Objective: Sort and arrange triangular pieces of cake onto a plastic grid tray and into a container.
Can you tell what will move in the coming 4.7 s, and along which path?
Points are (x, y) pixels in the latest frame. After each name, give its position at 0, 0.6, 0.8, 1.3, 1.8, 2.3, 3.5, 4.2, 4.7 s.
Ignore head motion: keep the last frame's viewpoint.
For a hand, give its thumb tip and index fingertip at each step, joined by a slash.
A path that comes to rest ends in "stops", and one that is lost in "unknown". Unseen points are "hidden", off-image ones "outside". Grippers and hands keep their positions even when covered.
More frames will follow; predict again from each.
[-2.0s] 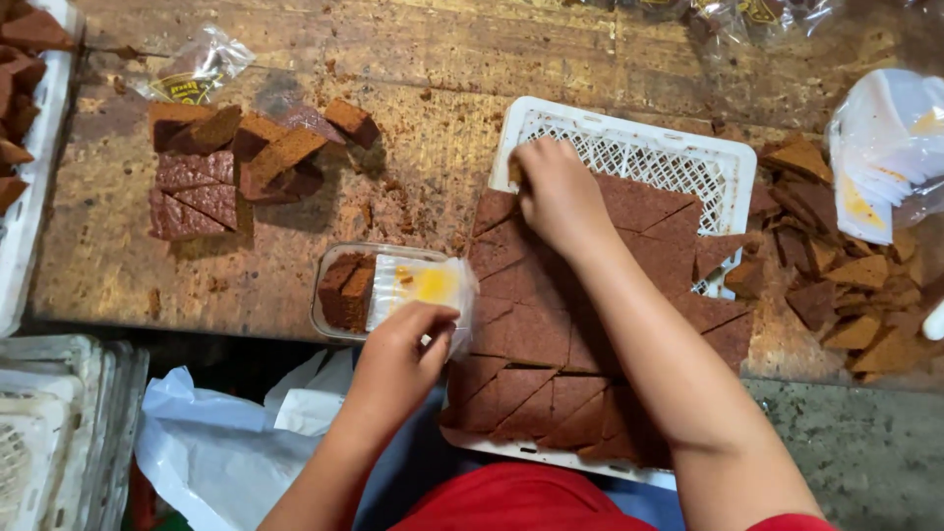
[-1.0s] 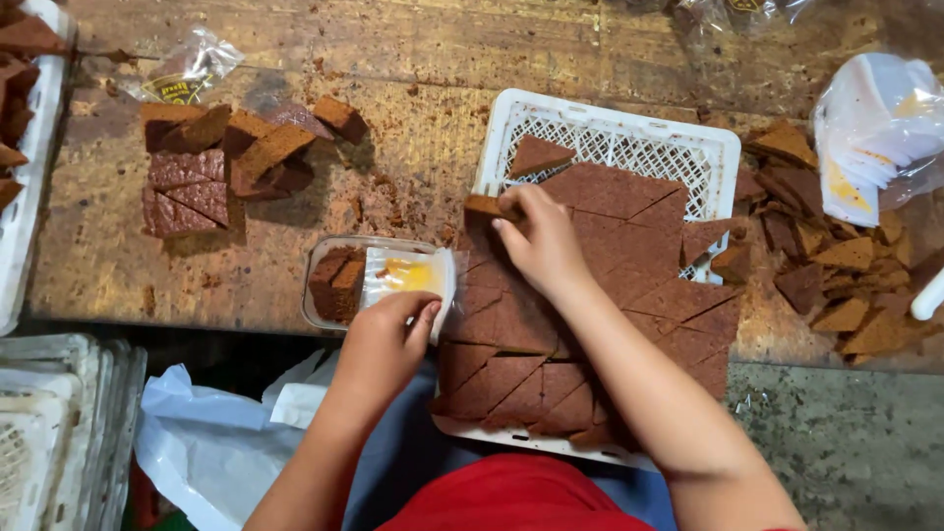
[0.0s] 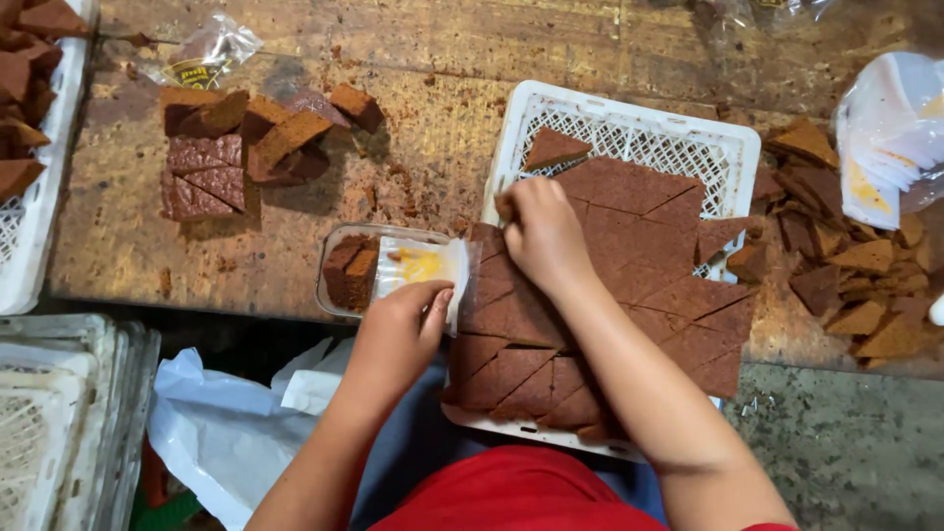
triangular cake piece: (506, 207) (516, 299) hidden hidden hidden hidden hidden hidden hidden
clear printed plastic bag: (428, 271) (517, 282) hidden hidden hidden hidden hidden hidden hidden
triangular cake piece: hidden (491, 242) (491, 242) (473, 278) (551, 259) (543, 274) (539, 337) (530, 361) (516, 348)
clear printed plastic bag: hidden (417, 273) (426, 273) (437, 265) (436, 267) (436, 271) (497, 289) (499, 284) (491, 275)
left hand: (450, 296)/(453, 289) (468, 306)/(494, 290) (448, 305)/(451, 293) (447, 293)/(462, 254) (459, 295)/(461, 287) (484, 327)/(454, 285) (483, 355)/(512, 287) (482, 359)/(511, 299) (485, 355)/(499, 284)
right hand: (512, 230)/(507, 203) (549, 286)/(537, 284) (505, 243)/(516, 187) (508, 318)/(486, 280) (584, 308)/(590, 259) (579, 321)/(576, 272) (552, 366)/(550, 350) (533, 370)/(505, 352) (536, 369)/(521, 364)

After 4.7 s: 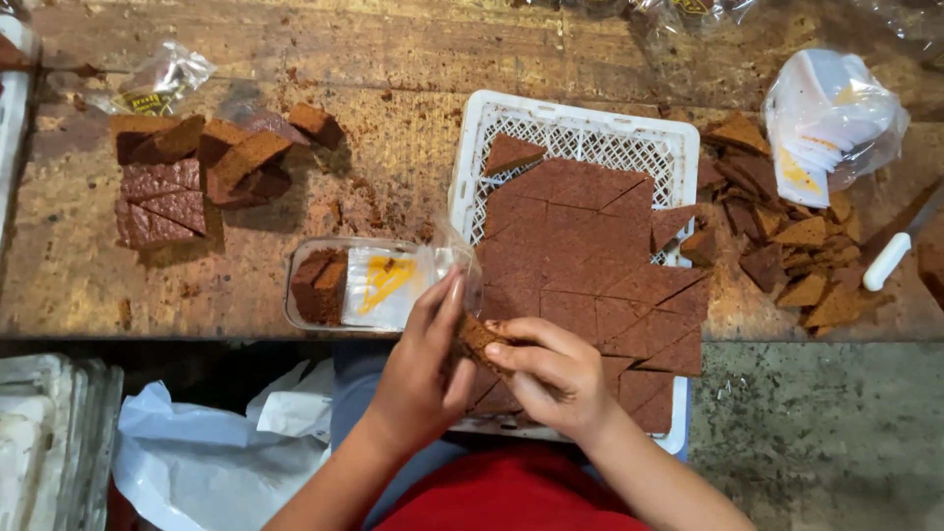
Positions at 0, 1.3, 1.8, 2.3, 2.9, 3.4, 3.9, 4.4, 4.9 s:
triangular cake piece: (484, 342) (513, 340) (543, 332) (525, 375) hidden hidden hidden hidden hidden
clear printed plastic bag: (454, 273) (488, 263) (532, 302) (525, 366) hidden hidden hidden hidden hidden
triangular cake piece: hidden hidden hidden (476, 280) (455, 273) (467, 298) hidden hidden hidden
clear printed plastic bag: (383, 285) (383, 285) (383, 285) (383, 285) (390, 287) (412, 287) hidden hidden hidden
triangular cake piece: hidden hidden hidden hidden hidden hidden (481, 300) (472, 299) (492, 1)
clear printed plastic bag: hidden hidden hidden hidden hidden hidden (397, 281) (431, 289) (468, 32)
left hand: (456, 354)/(463, 282) (495, 349)/(521, 309) (547, 435)/(568, 409) (553, 426)/(564, 421) (408, 324)/(415, 311) (470, 336)/(497, 301) (430, 312)/(420, 302) (428, 315)/(445, 261) (423, 312)/(425, 300)
right hand: (505, 362)/(490, 357) (509, 354)/(530, 331) (554, 350)/(554, 316) (534, 362)/(530, 320) (473, 294)/(440, 262) (491, 339)/(488, 336) (487, 287)/(475, 257) (502, 321)/(481, 288) (516, 301)/(490, 262)

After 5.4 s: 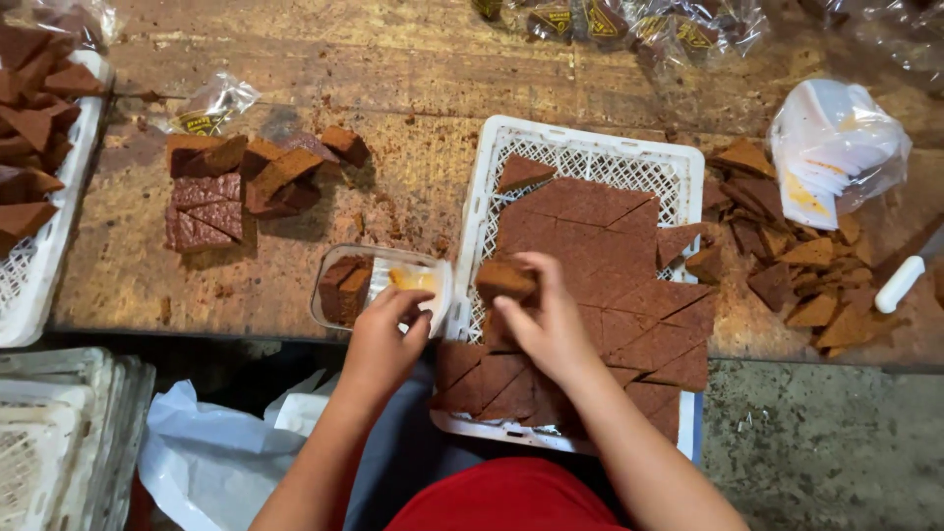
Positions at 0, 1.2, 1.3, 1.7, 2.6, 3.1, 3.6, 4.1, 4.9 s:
triangular cake piece: (457, 363) (455, 365) (500, 335) (560, 304) (531, 320) hidden hidden hidden hidden
clear printed plastic bag: hidden (415, 283) (414, 285) (414, 284) (528, 319) hidden hidden hidden hidden
triangular cake piece: hidden hidden hidden hidden hidden (551, 352) (608, 319) (523, 318) hidden
clear printed plastic bag: hidden hidden hidden hidden (410, 292) (418, 288) (421, 291) (529, 312) hidden
triangular cake piece: hidden hidden hidden (678, 238) (678, 238) (678, 238) (678, 238) (678, 238) (653, 265)
left hand: (427, 316)/(434, 296) (435, 311)/(435, 319) (431, 311)/(434, 317) (437, 306)/(440, 307) (468, 317)/(479, 302) (440, 325)/(447, 321) (433, 327)/(453, 306) (526, 377)/(562, 345) (447, 336)/(467, 307)
right hand: (506, 306)/(514, 265) (465, 401)/(454, 336) (482, 373)/(492, 302) (558, 314)/(578, 297) (569, 340)/(531, 294) (545, 368)/(539, 317) (600, 315)/(601, 295) (542, 329)/(537, 305) (657, 246)/(666, 242)

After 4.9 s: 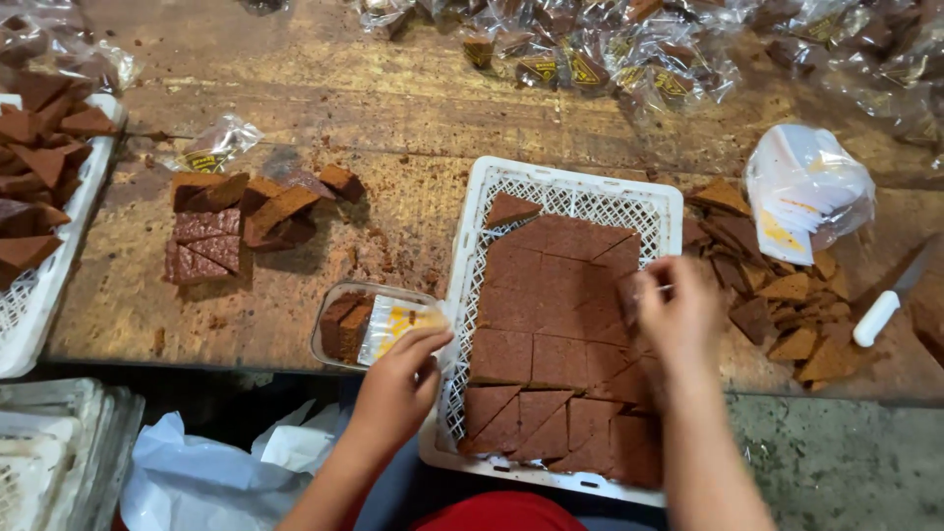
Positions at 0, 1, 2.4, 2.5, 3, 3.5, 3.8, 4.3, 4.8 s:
triangular cake piece: (634, 299) (518, 382) hidden hidden hidden hidden hidden hidden hidden
clear printed plastic bag: (410, 326) (459, 334) (489, 363) (494, 353) (394, 301) (428, 325) (474, 349) (520, 281) hidden
triangular cake piece: hidden hidden hidden (660, 328) (670, 330) (566, 334) (518, 358) (518, 244) hidden
left hand: (433, 368)/(453, 340) (471, 370)/(489, 330) (495, 428)/(535, 378) (482, 402)/(504, 347) (365, 355)/(361, 302) (429, 367)/(439, 314) (465, 394)/(489, 336) (438, 364)/(451, 341) (421, 363)/(428, 349)
right hand: (636, 281)/(645, 277) (537, 391)/(539, 366) (542, 372)/(542, 364) (556, 370)/(553, 374) (672, 330)/(690, 328) (575, 340)/(582, 329) (565, 384)/(538, 350) (573, 359)/(557, 303) (545, 307)/(558, 286)

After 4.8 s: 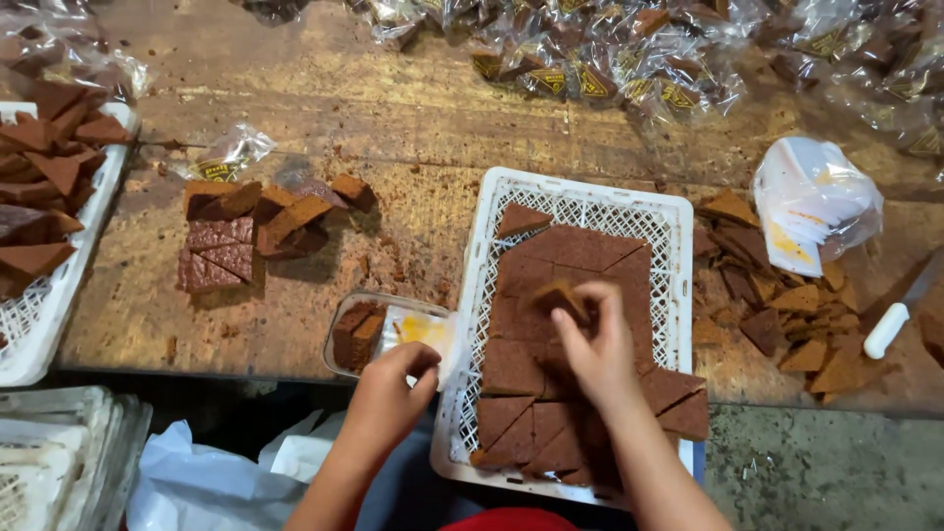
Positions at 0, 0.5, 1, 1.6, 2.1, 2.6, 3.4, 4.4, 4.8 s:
triangular cake piece: (558, 301) (531, 367) (551, 385) (527, 153) hidden hidden hidden hidden hidden
clear printed plastic bag: (422, 335) (464, 338) (487, 375) (527, 185) hidden hidden hidden hidden hidden
triangular cake piece: hidden hidden hidden hidden (613, 362) (560, 415) hidden hidden hidden
clear printed plastic bag: hidden hidden (415, 343) (415, 340) (417, 337) (557, 427) hidden hidden hidden
triangular cake piece: hidden hidden hidden hidden hidden (670, 392) (683, 369) (524, 144) hidden
clear printed plastic bag: hidden hidden hidden hidden hidden (418, 347) (424, 335) (519, 160) hidden
triangular cake piece: hidden hidden hidden hidden hidden (690, 420) (678, 405) (560, 320) (561, 285)
left hand: (434, 373)/(441, 360) (473, 364)/(475, 360) (475, 401)/(497, 368) (446, 377)/(453, 362) (449, 373)/(448, 358) (521, 445)/(556, 431) (431, 374)/(445, 364) (450, 372)/(453, 359) (438, 365)/(434, 351)
right hand: (560, 319)/(572, 298) (557, 399)/(553, 363) (582, 424)/(578, 392) (581, 392)/(569, 339) (607, 382)/(607, 356) (589, 425)/(559, 398) (692, 389)/(710, 384) (597, 347)/(567, 304) (579, 321)/(566, 290)

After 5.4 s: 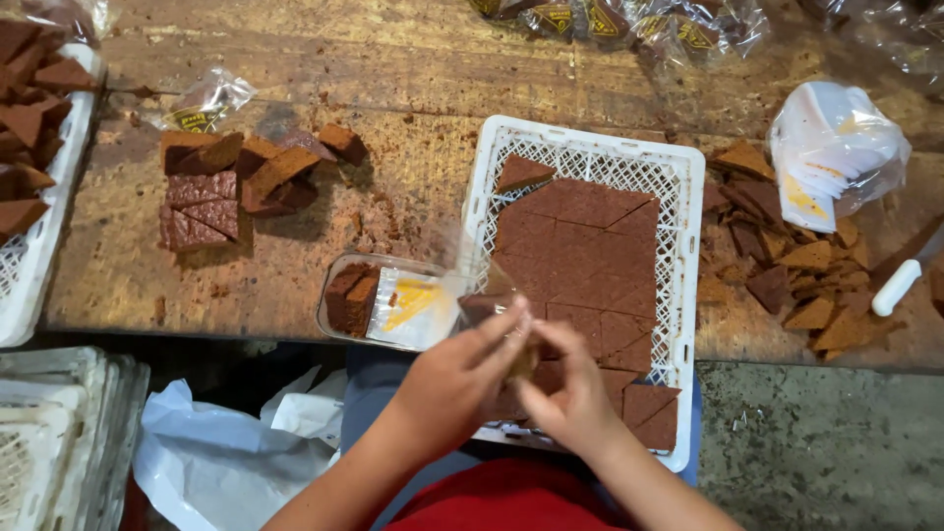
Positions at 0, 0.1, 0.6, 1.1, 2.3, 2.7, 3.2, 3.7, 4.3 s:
triangular cake piece: (501, 322) (527, 322) hidden hidden hidden hidden hidden hidden hidden
clear printed plastic bag: (484, 292) (523, 307) hidden hidden hidden hidden hidden hidden hidden
triangular cake piece: (497, 379) (497, 379) (494, 382) (487, 345) hidden hidden hidden hidden hidden
clear printed plastic bag: hidden (410, 309) (416, 296) (447, 309) hidden hidden hidden hidden hidden
triangular cake piece: hidden hidden hidden (506, 402) (521, 357) (532, 362) hidden hidden hidden
clear printed plastic bag: hidden hidden hidden hidden (464, 306) (528, 353) hidden hidden hidden
triangular cake piece: hidden hidden hidden hidden hidden hidden (510, 388) (490, 347) (563, 394)
clear printed plastic bag: hidden hidden hidden hidden hidden (409, 309) (421, 296) (460, 309) (567, 383)
left hand: (510, 372)/(535, 331) (514, 395)/(551, 366) (450, 329)/(440, 328) (446, 346)/(465, 299) (487, 376)/(509, 318) (537, 432)/(571, 413) (439, 321)/(434, 321) (468, 357)/(492, 306) (475, 345)/(493, 333)
right hand: (525, 370)/(545, 323) (534, 352)/(554, 296) (496, 399)/(495, 350) (530, 347)/(511, 327) (546, 383)/(535, 346) (560, 381)/(540, 346) (494, 435)/(463, 411) (520, 373)/(510, 344) (592, 364)/(580, 306)

